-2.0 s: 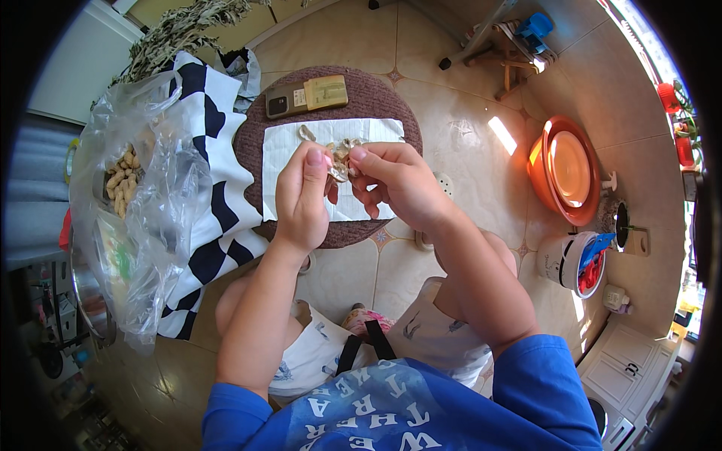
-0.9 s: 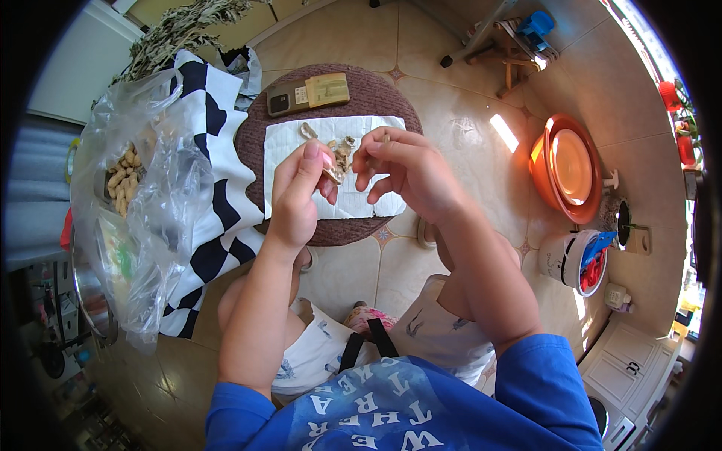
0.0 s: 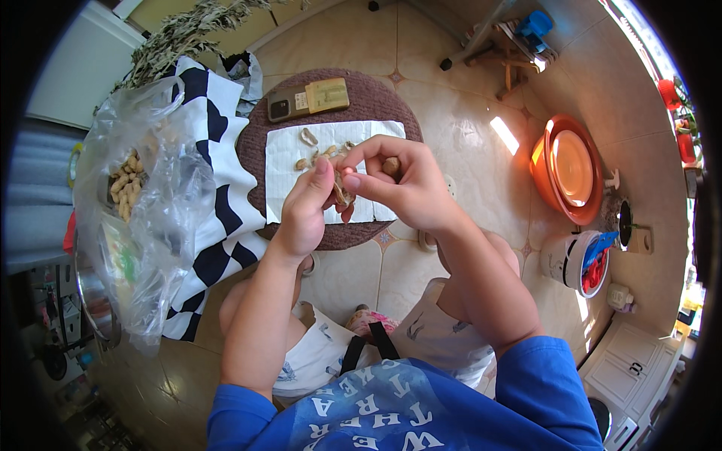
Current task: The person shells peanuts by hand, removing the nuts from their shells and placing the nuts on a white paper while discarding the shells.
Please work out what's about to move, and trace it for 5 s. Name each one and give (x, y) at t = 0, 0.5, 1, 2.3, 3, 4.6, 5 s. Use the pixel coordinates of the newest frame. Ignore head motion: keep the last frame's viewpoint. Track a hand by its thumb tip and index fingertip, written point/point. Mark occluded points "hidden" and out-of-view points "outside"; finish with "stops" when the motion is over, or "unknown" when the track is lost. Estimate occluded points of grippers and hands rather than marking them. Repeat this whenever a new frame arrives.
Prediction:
small peanut shell piece: (391, 166) hidden hidden hidden (383, 193) hidden hidden
left hand: (317, 153)/(363, 168) (347, 156)/(327, 165) (363, 178)/(359, 174) (368, 170)/(383, 179) (172, 384)/(156, 383) (500, 235)/(491, 211) (585, 411)/(623, 352)
right hand: (349, 178)/(343, 168) (404, 140)/(409, 140) (64, 310)/(34, 287) (381, 157)/(366, 149) (386, 169)/(371, 178) (646, 400)/(674, 347) (536, 223)/(517, 213)

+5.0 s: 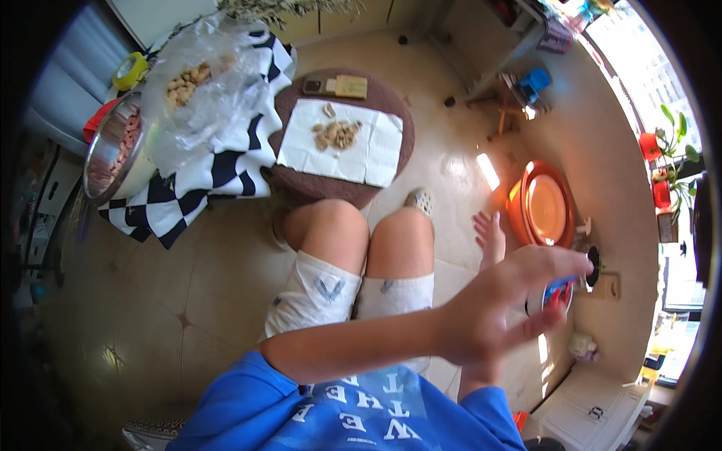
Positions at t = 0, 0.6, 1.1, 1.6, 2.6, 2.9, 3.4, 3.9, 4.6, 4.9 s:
clear plastic bag of peanuts: (203, 96) (203, 96) (203, 96) (203, 96) (216, 101) (226, 102) (202, 107) (191, 111) stops
plump peanut pod: hidden hidden hidden hidden hidden hidden hidden (307, 117) (349, 115) (357, 119)
left hand: (553, 309)/(575, 261) (350, 253)/(359, 222) (295, 220)/(301, 204) (311, 211)/(310, 200) (315, 143)/(311, 124) (293, 145)/(293, 126) (289, 127)/(281, 103) (303, 143)/(298, 151) (337, 100)/(344, 135) (346, 100)/(364, 121)
right hand: (494, 217)/(478, 213) (399, 234)/(394, 213) (426, 215)/(413, 208) (386, 226)/(380, 197) (202, 91)/(195, 92) (210, 99)/(204, 95) (217, 73)/(216, 68) (343, 110)/(328, 130) (341, 129)/(354, 119) (339, 126)/(345, 94)

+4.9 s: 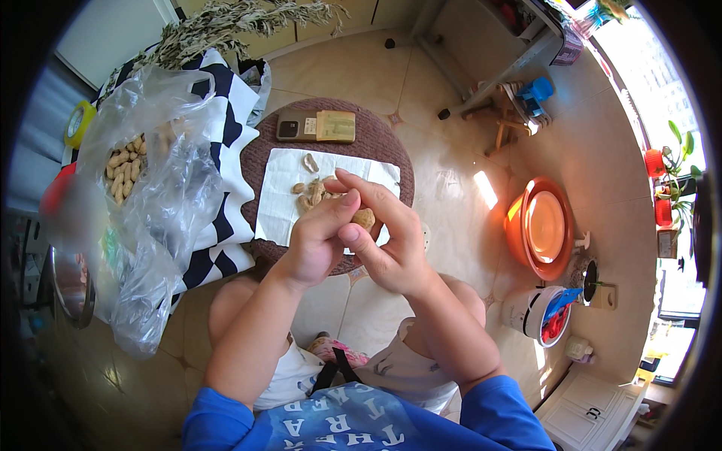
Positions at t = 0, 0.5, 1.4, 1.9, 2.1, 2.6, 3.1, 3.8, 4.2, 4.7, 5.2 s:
plump peanut pod: (362, 219) (360, 230) (350, 255) (354, 251) (355, 249) (361, 296) (367, 339) (348, 345) (358, 331) (416, 245) (362, 194)
left hand: (345, 180)/(370, 210) (370, 251)/(347, 233) (371, 265)/(336, 264) (350, 221)/(333, 234) (349, 221)/(337, 231) (301, 193)/(301, 198) (356, 287)/(388, 266) (370, 349)/(369, 325) (390, 299)/(381, 287) (376, 228)/(399, 278) (338, 168)/(361, 209)
right hand: (339, 230)/(343, 174) (344, 239)/(355, 230) (347, 270)/(358, 268) (341, 252)/(354, 250) (344, 249)/(355, 248) (363, 227)/(374, 222) (502, 277)/(494, 273) (425, 383)/(426, 385) (435, 324)/(437, 323) (422, 254)/(426, 217) (354, 199)/(351, 163)

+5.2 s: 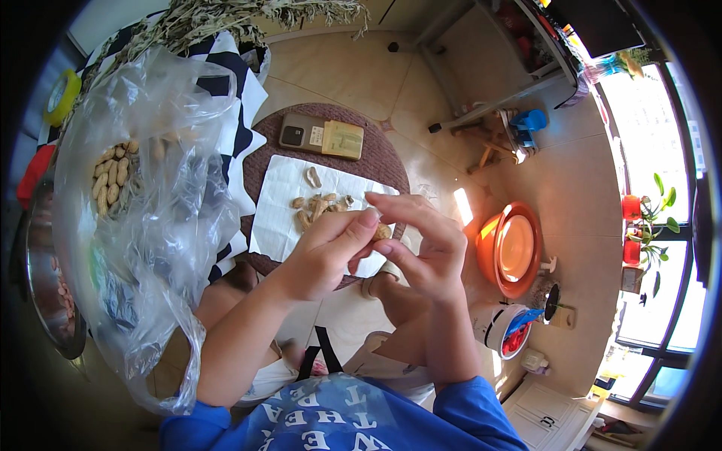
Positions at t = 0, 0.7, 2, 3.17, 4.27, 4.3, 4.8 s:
plump peanut pod: (381, 232) (377, 255) (335, 277) (354, 282) (333, 289) (335, 292) (338, 300)
left hand: (369, 210)/(380, 249) (413, 303)/(374, 259) (370, 331)/(331, 292) (363, 301)/(331, 294) (373, 331)/(330, 301) (373, 331)/(330, 304) (379, 321)/(351, 314)
right hand: (376, 240)/(381, 207) (376, 270)/(385, 257) (334, 301)/(337, 288) (348, 305)/(363, 295) (341, 315)/(345, 298) (343, 316)/(345, 300) (352, 319)/(350, 305)

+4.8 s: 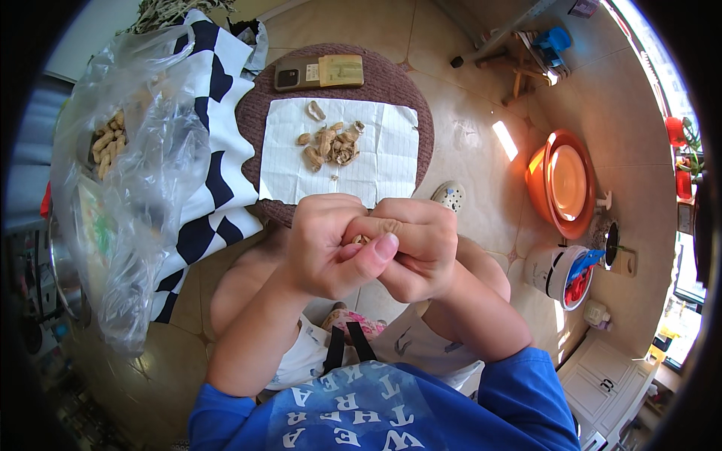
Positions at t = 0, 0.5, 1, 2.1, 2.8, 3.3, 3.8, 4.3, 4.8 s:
plump peanut pod: (360, 239) (367, 205) (362, 196) (362, 184) (363, 207) (366, 194) (340, 157) hidden hidden
left hand: (390, 245)/(362, 245) (350, 165)/(377, 214) (349, 171)/(371, 208) (346, 158)/(368, 192) (361, 179)/(381, 218) (362, 180)/(369, 203) (326, 147)/(343, 167) (314, 133)/(299, 131) (299, 130)/(290, 106)
right hand: (356, 246)/(350, 228) (355, 219)/(353, 188) (361, 207)/(362, 185) (373, 180)/(362, 173) (365, 205)/(364, 199) (376, 192)/(368, 186) (376, 165)/(373, 154) (402, 147)/(399, 142) (393, 145)/(387, 150)

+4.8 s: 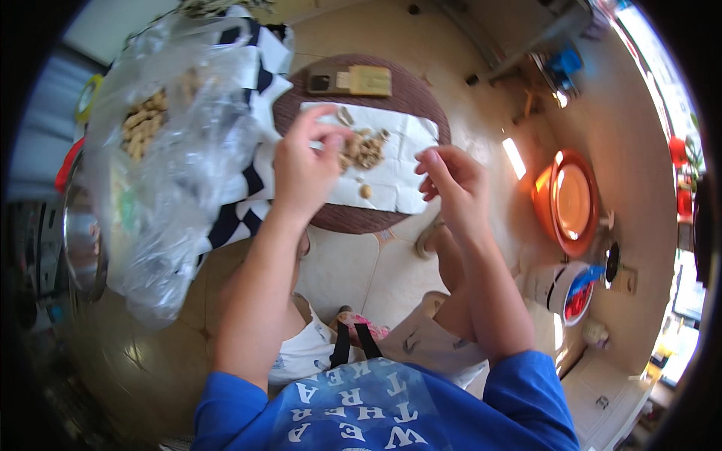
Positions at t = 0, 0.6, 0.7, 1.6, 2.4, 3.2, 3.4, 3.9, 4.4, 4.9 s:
clear plastic bag of peanuts: (161, 163) (161, 163) (161, 163) (171, 108) (209, 114) (169, 149) stops
small peanut pod: hidden hidden hidden hidden hidden (412, 150) (408, 155) (406, 162) (405, 174) hidden
left hand: (342, 131)/(334, 108) (412, 187)/(404, 169) (412, 187)/(403, 170) (409, 208)/(413, 185) (392, 212)/(396, 204) (393, 178)/(389, 175) (384, 146)/(387, 148) (397, 144)/(406, 174) (415, 161)/(387, 182) (414, 182)/(393, 194)
right hand: (427, 154)/(419, 159) (222, 121)/(238, 96) (176, 119)/(184, 88) (193, 82)/(191, 72) (194, 108)/(189, 97) (410, 156)/(416, 124) (416, 160)/(420, 132) (406, 172)/(413, 148) (409, 164)/(397, 159) (395, 190)/(390, 202)

